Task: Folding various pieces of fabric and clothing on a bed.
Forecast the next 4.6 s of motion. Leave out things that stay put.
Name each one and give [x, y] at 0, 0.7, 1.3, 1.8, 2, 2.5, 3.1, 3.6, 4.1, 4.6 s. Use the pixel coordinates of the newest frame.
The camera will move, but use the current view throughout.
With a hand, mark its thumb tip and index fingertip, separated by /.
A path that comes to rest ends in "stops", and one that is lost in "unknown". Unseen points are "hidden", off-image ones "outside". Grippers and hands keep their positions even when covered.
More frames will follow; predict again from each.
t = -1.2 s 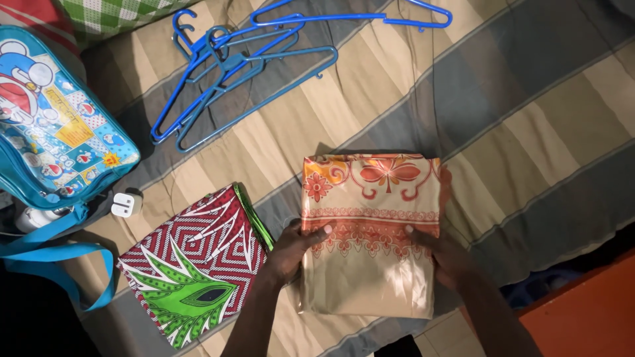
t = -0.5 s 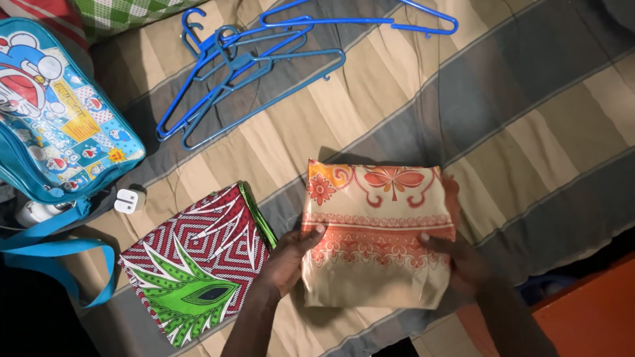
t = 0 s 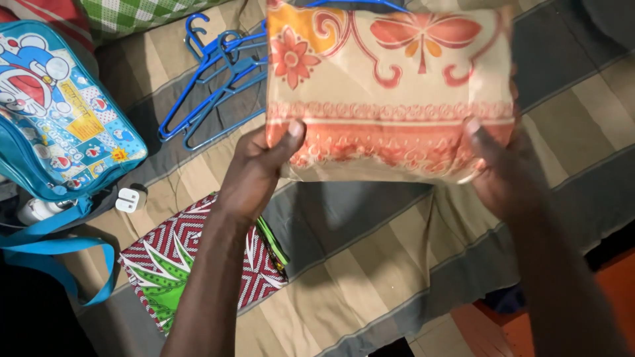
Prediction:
cream and orange floral cloth: [391, 94] [370, 234] [372, 257] [366, 261] [365, 261] [358, 263] [370, 271] [369, 266] [369, 271] [287, 219]
left hand: [297, 126]/[316, 129] [315, 248]/[318, 240] [313, 278]/[309, 274] [310, 282]/[298, 282] [315, 266]/[289, 249] [308, 247]/[292, 228] [333, 244]/[324, 221] [360, 254]/[355, 215] [356, 262]/[342, 228] [294, 236]/[284, 236]
right hand: [471, 124]/[464, 78] [422, 253]/[411, 256] [422, 282]/[412, 288] [425, 270]/[418, 278] [420, 257]/[417, 269] [429, 246]/[444, 239] [414, 245]/[430, 221] [392, 295]/[384, 288] [410, 270]/[406, 264] [331, 245]/[336, 226]

